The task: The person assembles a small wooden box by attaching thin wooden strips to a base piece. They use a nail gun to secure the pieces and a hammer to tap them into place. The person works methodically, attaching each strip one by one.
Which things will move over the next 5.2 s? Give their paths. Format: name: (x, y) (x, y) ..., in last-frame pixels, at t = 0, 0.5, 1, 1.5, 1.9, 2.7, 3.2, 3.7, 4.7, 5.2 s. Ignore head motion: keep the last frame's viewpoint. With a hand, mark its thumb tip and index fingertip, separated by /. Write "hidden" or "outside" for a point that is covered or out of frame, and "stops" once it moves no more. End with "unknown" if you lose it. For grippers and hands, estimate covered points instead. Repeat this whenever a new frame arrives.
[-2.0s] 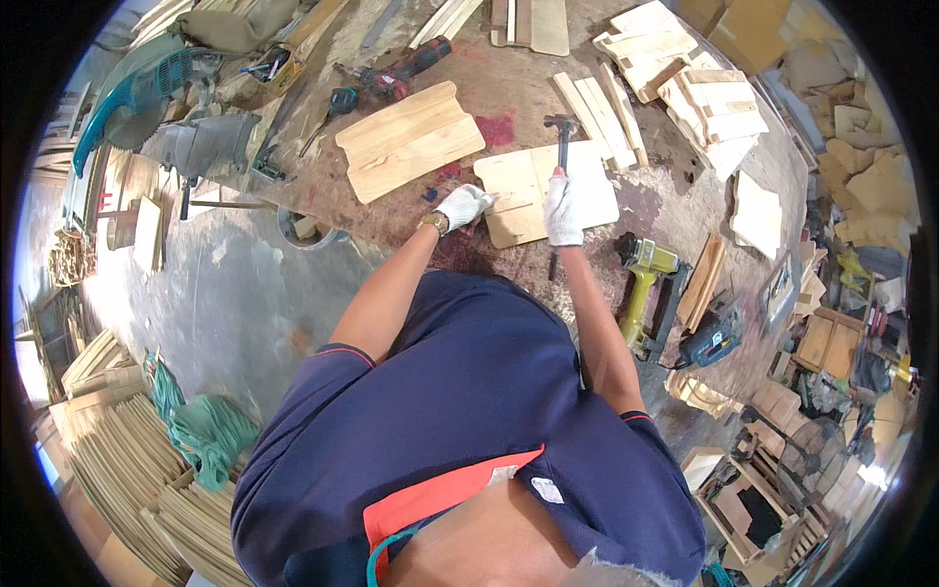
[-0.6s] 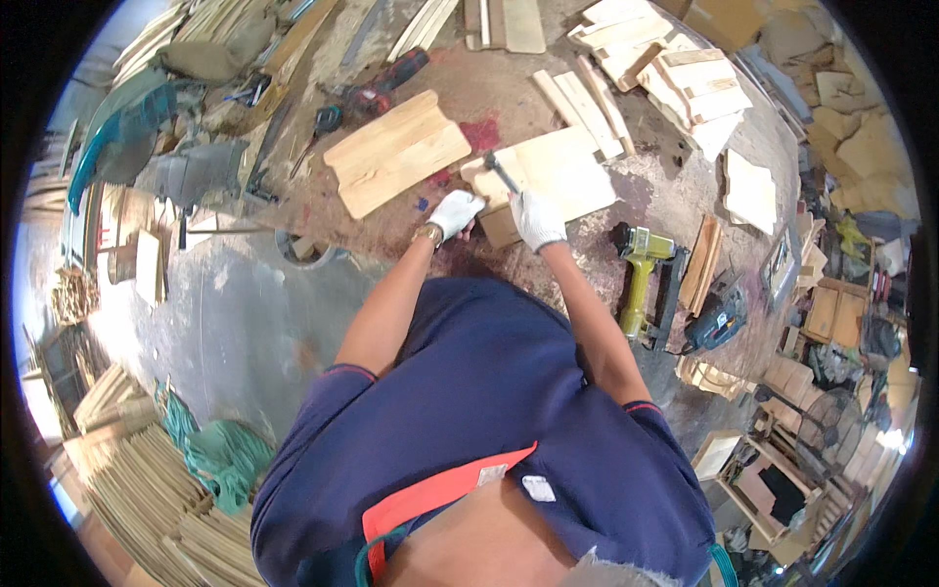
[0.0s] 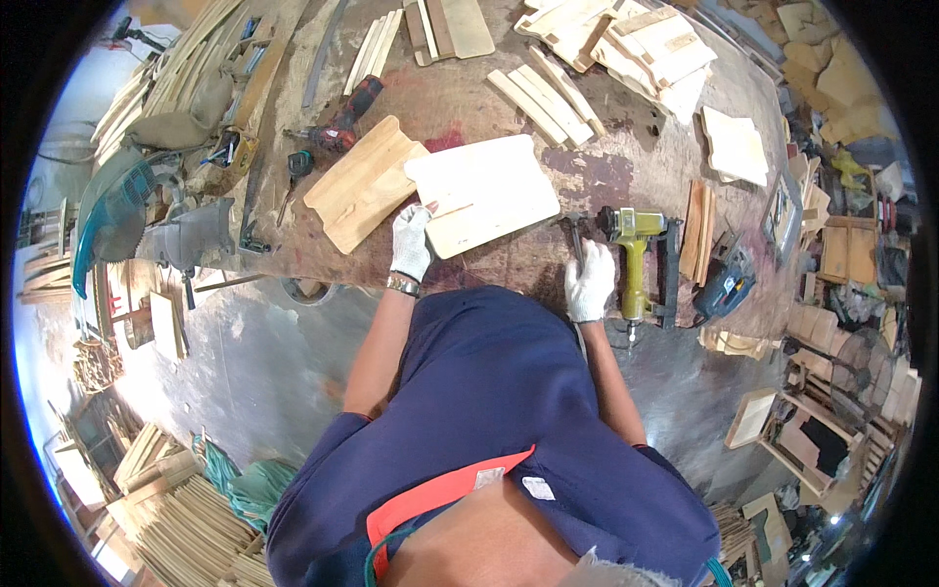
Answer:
pale wooden panel assembly: (483, 194) (481, 187) (506, 167) (651, 39) stops
notched wooden base board: (364, 183) (364, 183) (364, 183) (364, 183) (371, 184) (448, 161) (458, 191) stops
light wooden strip: (527, 107) (527, 107) (527, 107) (527, 107) (527, 107) (527, 107) (527, 107) (525, 107) (459, 180) (460, 186)
left hand: (432, 207)/(423, 218) (444, 232)/(447, 215) (411, 242)/(433, 251) (394, 236)/(402, 241) (319, 223)/(318, 234) (402, 189)/(388, 180) (397, 180)/(384, 167) (374, 215)/(366, 210) (413, 199)/(408, 193) (406, 208)/(409, 200)
right hand: (576, 256)/(587, 242) (501, 224)/(491, 219) (545, 189)/(534, 198) (636, 114)/(622, 116) (557, 250)/(561, 246) (576, 264)/(587, 255) (558, 172)/(570, 153) (549, 150)/(569, 137) (525, 196)/(523, 190) (522, 204)/(517, 193)

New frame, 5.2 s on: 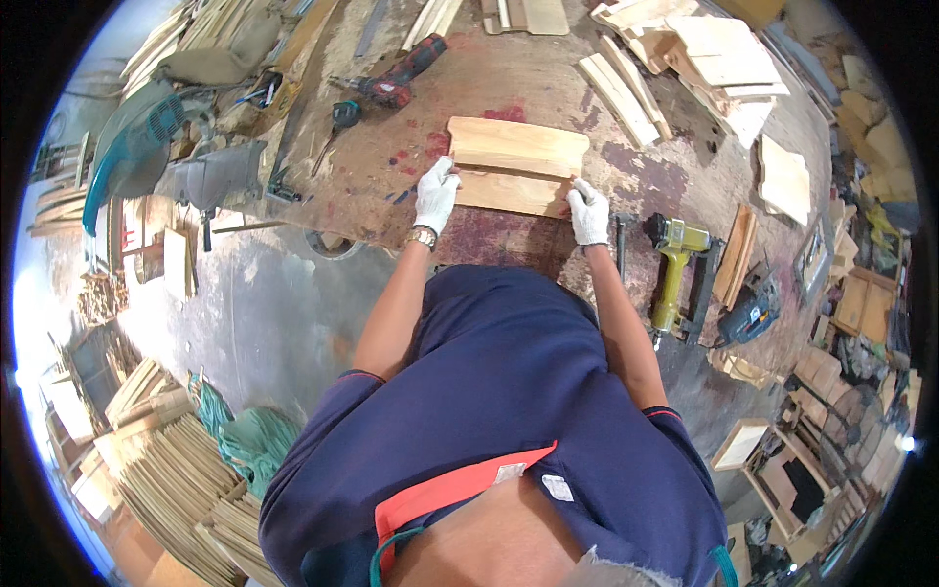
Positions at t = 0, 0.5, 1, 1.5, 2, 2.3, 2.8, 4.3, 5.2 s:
left hand: (452, 176)/(456, 168) (461, 184)/(457, 176) (463, 183)/(457, 169) (463, 184)/(457, 171) (464, 184)/(458, 173) (455, 180)/(450, 176) (444, 166)/(436, 169) (455, 146)/(454, 163) (464, 151)/(450, 165)
right hand: (571, 192)/(568, 180) (572, 192)/(568, 183) (573, 192)/(568, 182) (572, 192)/(568, 181) (572, 191)/(571, 180) (577, 193)/(574, 184) (554, 209)/(554, 194) (573, 180)/(570, 179) (572, 179)/(570, 178)

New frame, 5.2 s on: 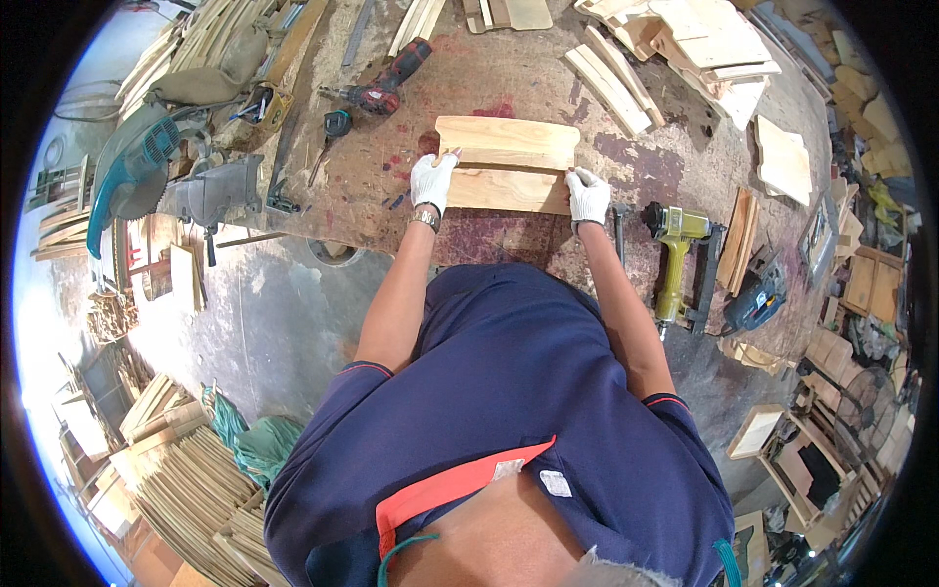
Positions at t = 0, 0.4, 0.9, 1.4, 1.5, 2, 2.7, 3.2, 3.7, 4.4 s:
olive-green nail gun: (679, 254) (679, 254) (681, 253) (691, 243) (693, 245) (619, 201) (596, 188) (571, 176) (555, 174) (669, 225)
left hand: (457, 152)/(444, 167) (462, 154)/(449, 166) (463, 152)/(440, 163) (468, 148)/(444, 161) (468, 148)/(444, 160) (468, 150)/(443, 161) (472, 150)/(443, 161) (474, 172)/(445, 155) (460, 187)/(430, 140) (433, 197)/(400, 175)
right hand: (567, 173)/(565, 172) (568, 173)/(569, 169) (665, 230)/(689, 222) (673, 242)/(695, 226) (673, 236)/(680, 227) (609, 205)/(603, 190) (587, 198)/(580, 178) (564, 188)/(556, 172) (545, 189)/(543, 181) (651, 216)/(663, 203)

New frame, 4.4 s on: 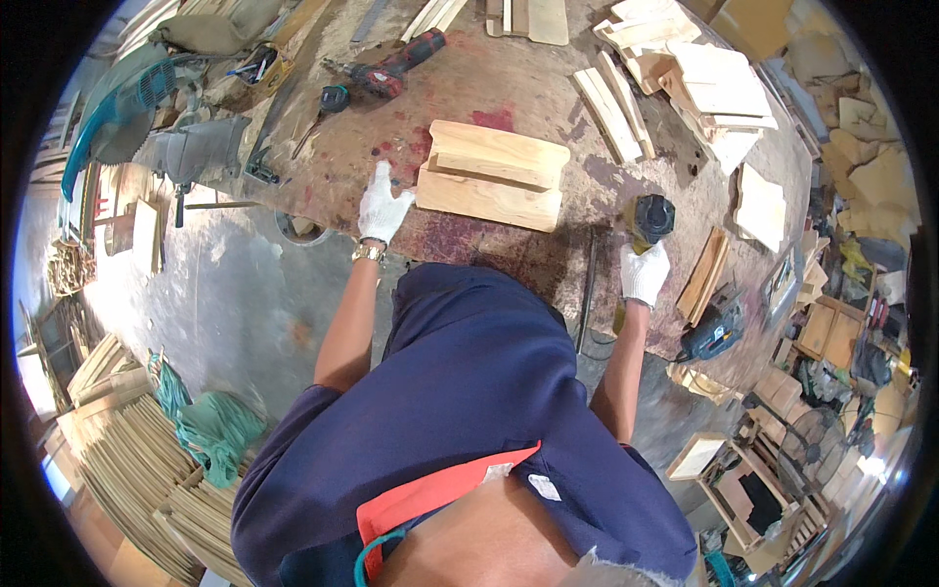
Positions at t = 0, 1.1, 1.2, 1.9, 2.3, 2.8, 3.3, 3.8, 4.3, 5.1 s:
brown wooden strip: (700, 274) (698, 270) (699, 268) (475, 217) (486, 196) (484, 207) stops
left hand: (416, 190)/(386, 162) (425, 191)/(410, 175) (425, 190)/(411, 173) (414, 197)/(403, 183) (433, 196)/(415, 180) (421, 200)/(413, 196) (416, 199)/(412, 192) (419, 199)/(414, 191) (418, 200)/(415, 189) (435, 191)/(414, 186)
right hand: (626, 242)/(640, 230) (680, 291)/(688, 297) (678, 291)/(686, 297) (520, 230)/(511, 231) (541, 202)/(531, 202) (539, 225)/(544, 207) (542, 229)/(547, 214) (540, 227)/(549, 210) (541, 227)/(549, 211) (544, 216)/(552, 214)

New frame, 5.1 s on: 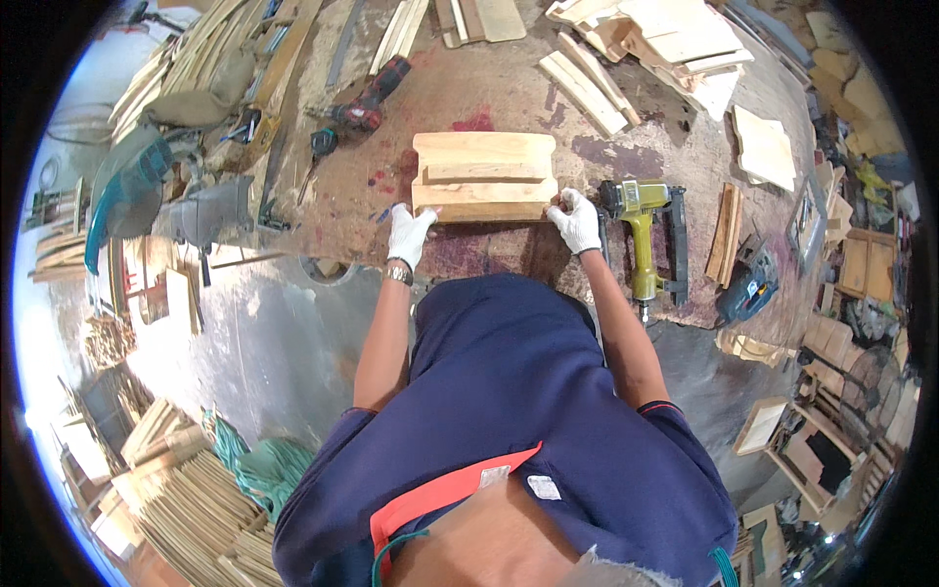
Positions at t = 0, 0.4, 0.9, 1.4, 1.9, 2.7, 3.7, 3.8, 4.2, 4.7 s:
notched wooden base board: (484, 176) (484, 176) (484, 176) (484, 176) (484, 176) (484, 176) (484, 176) (484, 176) (472, 163) (410, 186)
olive-green nail gun: (644, 229) (644, 229) (644, 229) (644, 229) (645, 232) (607, 242) (544, 232) (530, 231) (542, 231) (669, 230)
brown wooden strip: (489, 211) (486, 210) (487, 212) (485, 211) (483, 211) (489, 206) (475, 201) (467, 200) (468, 203) (468, 183)
left hand: (437, 208)/(417, 207) (436, 207)/(430, 205) (436, 208)/(430, 207) (436, 207)/(429, 205) (434, 206)/(424, 211) (445, 205)/(424, 208) (440, 200)/(425, 203) (436, 199)/(421, 202) (430, 202)/(413, 206) (478, 178)/(484, 147)
right hand: (549, 209)/(556, 205) (547, 209)/(548, 201) (547, 210)/(549, 205) (546, 211)/(549, 203) (625, 230)/(663, 217) (606, 251)/(599, 233) (553, 247)/(543, 227) (543, 250)/(532, 229) (548, 246)/(543, 226) (657, 233)/(684, 206)

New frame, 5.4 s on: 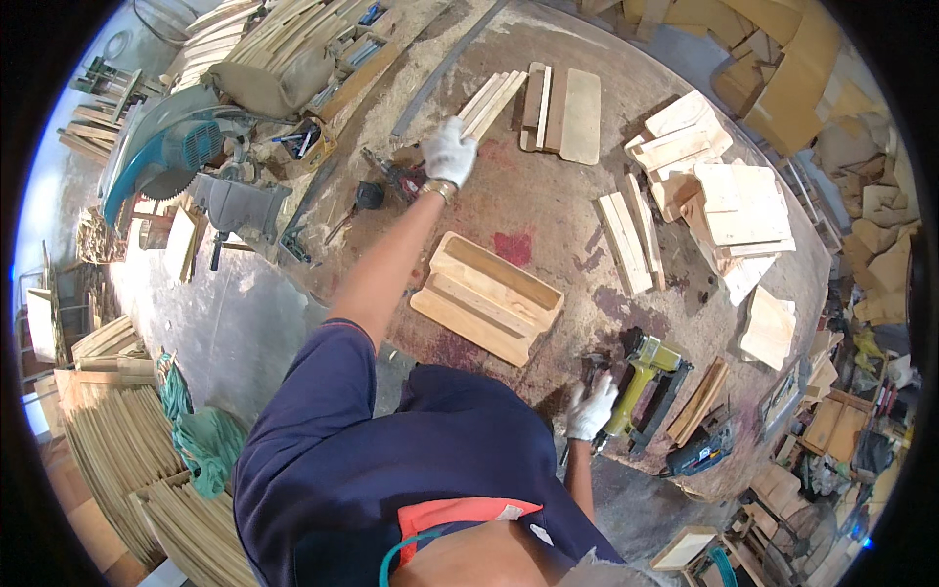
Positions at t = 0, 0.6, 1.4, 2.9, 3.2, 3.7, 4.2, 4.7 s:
thin pale wooden strip: (475, 100) (464, 101) (471, 329) (491, 324) stops
left hand: (470, 136)/(460, 129) (428, 128)/(423, 129) (420, 289)/(415, 284) (435, 314)/(429, 304) (435, 316)/(428, 306) (434, 315)/(429, 304) (433, 315)/(427, 305) (436, 305)/(423, 302)
right hand: (583, 384)/(611, 372) (605, 380)/(621, 369) (524, 350)/(525, 346) (550, 331)/(561, 316) (549, 329)/(557, 318) (548, 327)/(555, 318) (548, 329)/(554, 318) (546, 326)/(553, 326)

